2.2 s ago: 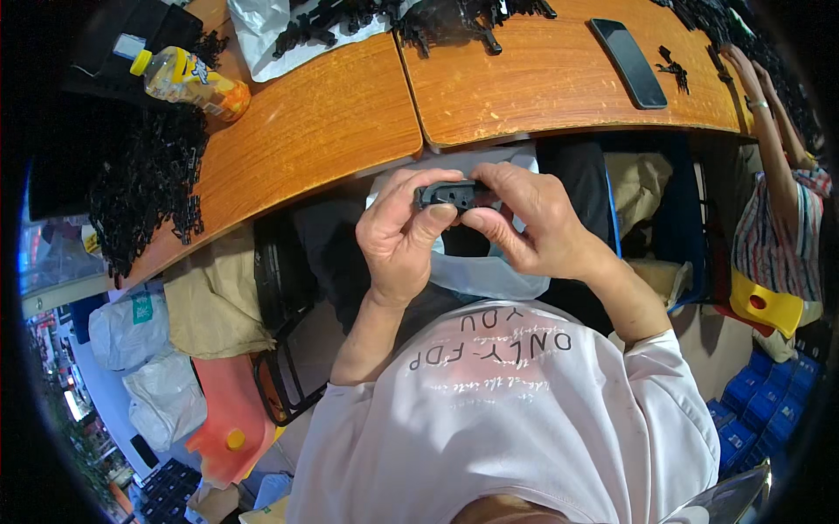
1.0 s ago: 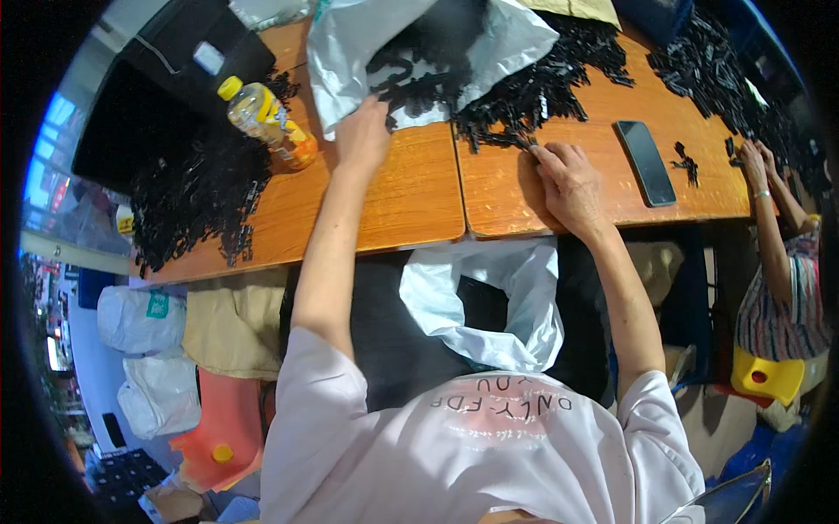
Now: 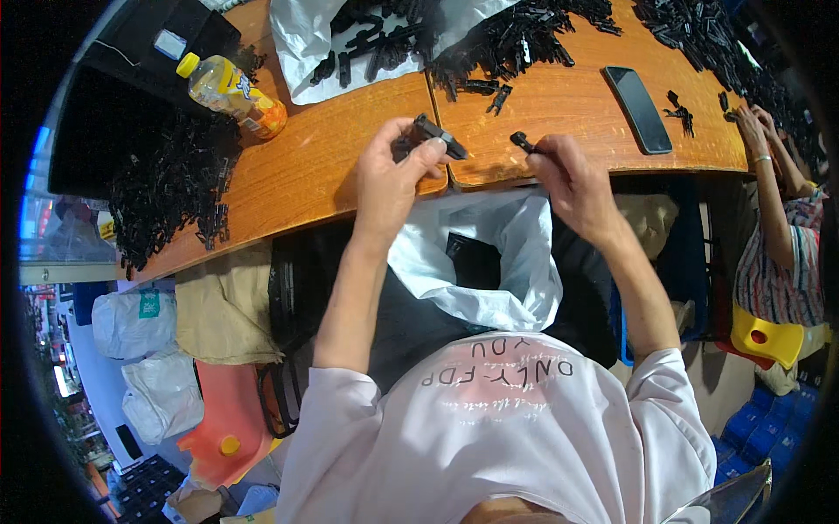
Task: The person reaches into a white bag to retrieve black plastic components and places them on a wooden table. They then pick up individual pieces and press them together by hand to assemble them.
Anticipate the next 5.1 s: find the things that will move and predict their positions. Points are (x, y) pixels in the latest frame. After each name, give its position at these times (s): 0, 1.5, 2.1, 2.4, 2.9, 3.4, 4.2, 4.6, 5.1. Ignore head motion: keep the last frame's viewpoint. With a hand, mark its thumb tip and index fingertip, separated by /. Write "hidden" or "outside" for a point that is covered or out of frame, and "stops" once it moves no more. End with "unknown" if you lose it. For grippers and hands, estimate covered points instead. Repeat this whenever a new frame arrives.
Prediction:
black plastic housing: (439, 136) (466, 218) hidden hidden hidden hidden hidden hidden hidden
small black plastic lever: (523, 141) (483, 230) hidden hidden hidden hidden hidden hidden hidden
black plastic housing: hidden hidden hidden hidden (381, 114) (464, 194) (460, 224) (463, 216) hidden
small black plastic lever: hidden hidden (483, 88) (504, 117) (522, 137) (474, 206) (475, 234) (476, 228) hidden
left hand: (434, 147)/(428, 135) (457, 229)/(473, 205) (359, 69)/(347, 60) (342, 85)/(342, 79) (389, 125)/(380, 105) (458, 210)/(460, 181) (459, 230)/(455, 209) (451, 224)/(461, 194) (459, 230)/(456, 218)
right hand: (533, 164)/(537, 154) (478, 250)/(496, 227) (490, 112)/(489, 94) (510, 129)/(517, 120) (531, 153)/(539, 150) (480, 221)/(486, 206) (473, 249)/(483, 220) (478, 244)/(493, 223) (491, 224)/(495, 190)

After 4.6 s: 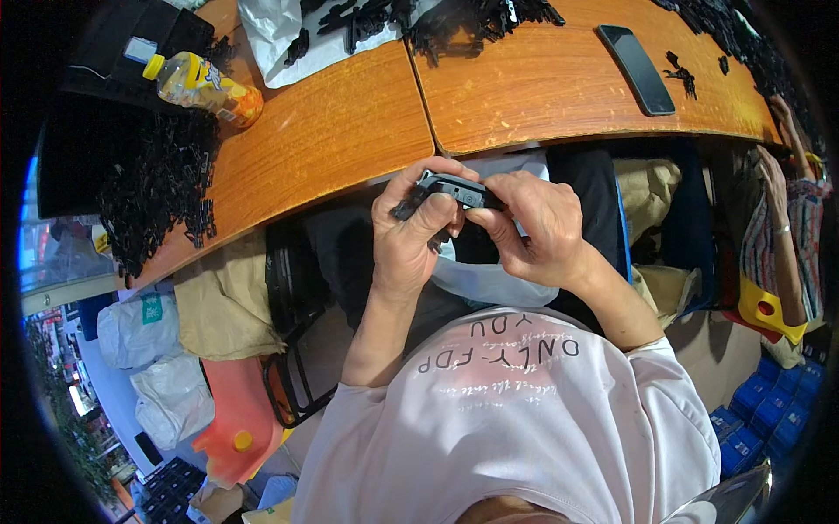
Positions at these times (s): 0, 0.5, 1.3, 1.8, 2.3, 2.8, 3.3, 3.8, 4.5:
black plastic housing: hidden hidden hidden (374, 64) (469, 168) (479, 178) (476, 199) (478, 201) hidden
small black plastic lever: hidden hidden hidden (501, 48) (486, 175) (495, 191) (490, 207) (491, 209) hidden
left hand: (442, 195)/(453, 163) (454, 201)/(451, 189) (311, 53)/(311, 46) (361, 70)/(359, 55) (441, 145)/(469, 161) (477, 200)/(472, 169) (476, 212)/(463, 188) (478, 216)/(477, 186) (318, 70)/(305, 57)
right hand: (474, 215)/(489, 192) (488, 194)/(490, 156) (505, 41)/(515, 45) (518, 58)/(518, 51) (500, 171)/(499, 169) (505, 193)/(504, 183) (481, 226)/(495, 183) (487, 225)/(503, 195) (472, 62)/(464, 45)

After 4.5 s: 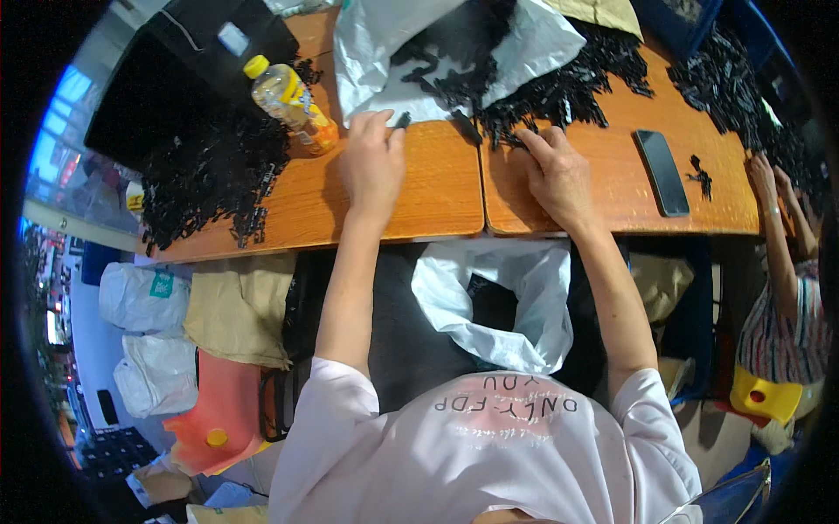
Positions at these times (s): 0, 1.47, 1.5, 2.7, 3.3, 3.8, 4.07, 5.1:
black plastic housing: (400, 124) (503, 243) (505, 242) (498, 285) (495, 282) (492, 281) (493, 282) (439, 246)
small black plastic lever: (519, 141) (496, 255) (497, 255) (505, 294) (501, 290) (497, 292) (498, 292) hidden
left hand: (397, 127)/(389, 112) (477, 229)/(474, 239) (481, 231)/(476, 240) (498, 298)/(486, 282) (501, 301)/(495, 275) (492, 303)/(493, 272) (492, 297)/(494, 273) (436, 198)/(442, 199)
right hand: (525, 152)/(521, 136) (518, 276)/(515, 262) (518, 275)/(516, 261) (509, 298)/(513, 272) (499, 305)/(514, 279) (497, 307)/(512, 287) (496, 303)/(512, 285) (543, 237)/(535, 213)

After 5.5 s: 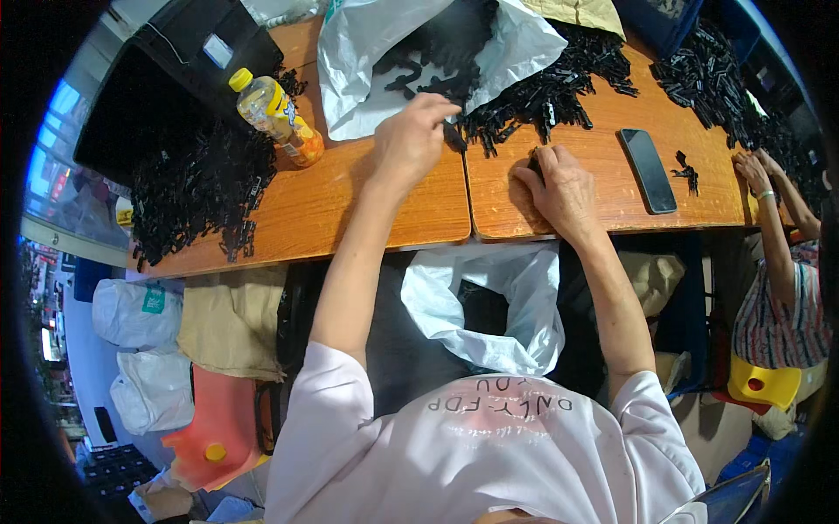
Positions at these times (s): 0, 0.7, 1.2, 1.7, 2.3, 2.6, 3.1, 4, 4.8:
black plastic housing: (454, 135) (492, 225) (493, 272) (490, 281) (486, 308) (486, 300) (499, 298) hidden hidden
small black plastic lever: (536, 165) (492, 255) (502, 285) (499, 293) (498, 313) (494, 307) hidden hidden hidden
small black plastic lever: hidden hidden hidden hidden hidden hidden hidden (547, 131) (546, 158)
left hand: (441, 122)/(447, 106) (478, 231)/(481, 232) (494, 299)/(487, 270) (488, 297)/(483, 276) (491, 323)/(485, 298) (492, 320)/(494, 290) (491, 272)/(495, 282) (484, 241)/(495, 217) (448, 179)/(451, 160)
right hand: (532, 169)/(541, 164) (518, 267)/(515, 255) (513, 291)/(514, 282) (508, 301)/(510, 291) (494, 324)/(511, 303) (493, 322)/(513, 303) (514, 284)/(502, 312) (550, 146)/(550, 138) (549, 167)/(552, 165)

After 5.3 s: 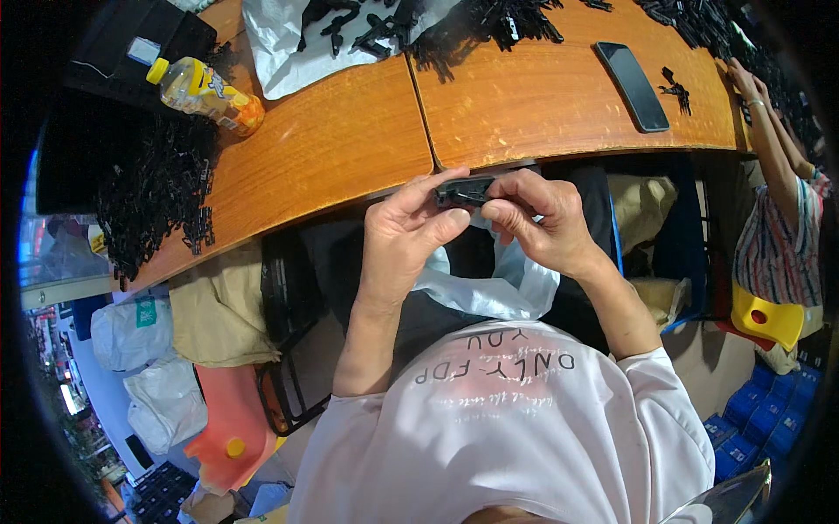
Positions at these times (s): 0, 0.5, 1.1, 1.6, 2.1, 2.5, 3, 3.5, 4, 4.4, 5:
black plastic housing: (463, 191) (464, 218) (463, 222) (457, 203) hidden hidden hidden hidden hidden hidden hidden
small black plastic lever: (473, 200) (479, 225) (478, 231) hidden hidden hidden hidden hidden hidden hidden hidden
black plastic housing: hidden hidden hidden hidden hidden hidden (419, 131) (481, 188) (467, 203) (476, 229) (480, 228)
small black plastic lever: hidden hidden hidden hidden hidden (517, 92) (544, 110) (485, 202) (488, 219) (491, 235) (491, 236)
black plastic housing: hidden hidden hidden hidden hidden (373, 81) (364, 96) stops
left hand: (466, 211)/(463, 171) (476, 229)/(464, 199) (456, 237)/(468, 207) (439, 191)/(458, 180) (355, 51)/(370, 23) (364, 94)/(363, 73) (409, 139)/(406, 115) (467, 210)/(463, 173) (465, 212)/(454, 187) (481, 238)/(469, 211) (478, 242)/(477, 201)
right hand: (483, 214)/(494, 204) (477, 237)/(491, 198) (478, 249)/(492, 223) (475, 227)/(479, 206) (529, 57)/(517, 38) (529, 98)/(522, 86) (555, 146)/(544, 124) (512, 207)/(513, 188) (493, 228)/(512, 198) (481, 258)/(496, 216) (485, 250)/(505, 224)

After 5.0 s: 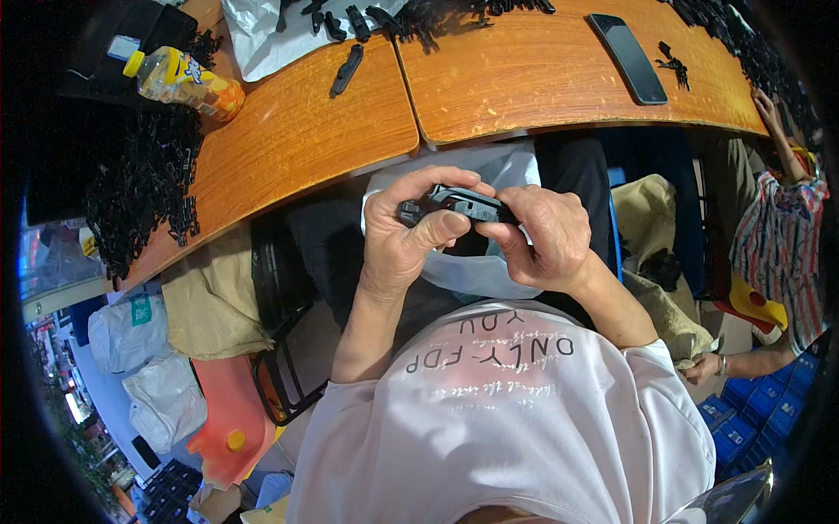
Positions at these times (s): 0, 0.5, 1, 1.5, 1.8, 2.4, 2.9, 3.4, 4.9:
black plastic housing: (469, 203) (466, 217) (386, 197) hidden hidden hidden hidden hidden hidden
black plastic housing: (346, 71) (346, 71) (346, 71) (350, 52) (355, 80) (443, 148) (448, 168) (452, 181) hidden
small black plastic lever: hidden hidden hidden (475, 36) (490, 62) (456, 162) (465, 181) (466, 194) hidden
left hand: (467, 219)/(466, 175) (449, 177)/(450, 196) (378, 151)/(382, 145) (358, 57)/(339, 41) (351, 89)/(346, 68) (427, 154)/(431, 120) (446, 177)/(441, 153) (448, 198)/(455, 161) (469, 210)/(456, 193)
right hand: (476, 227)/(497, 199) (486, 192)/(461, 242) (497, 137)/(497, 132) (489, 44)/(491, 39) (503, 73)/(510, 70) (466, 185)/(470, 166) (471, 198)/(489, 169) (466, 216)/(483, 191) (499, 96)/(497, 86)

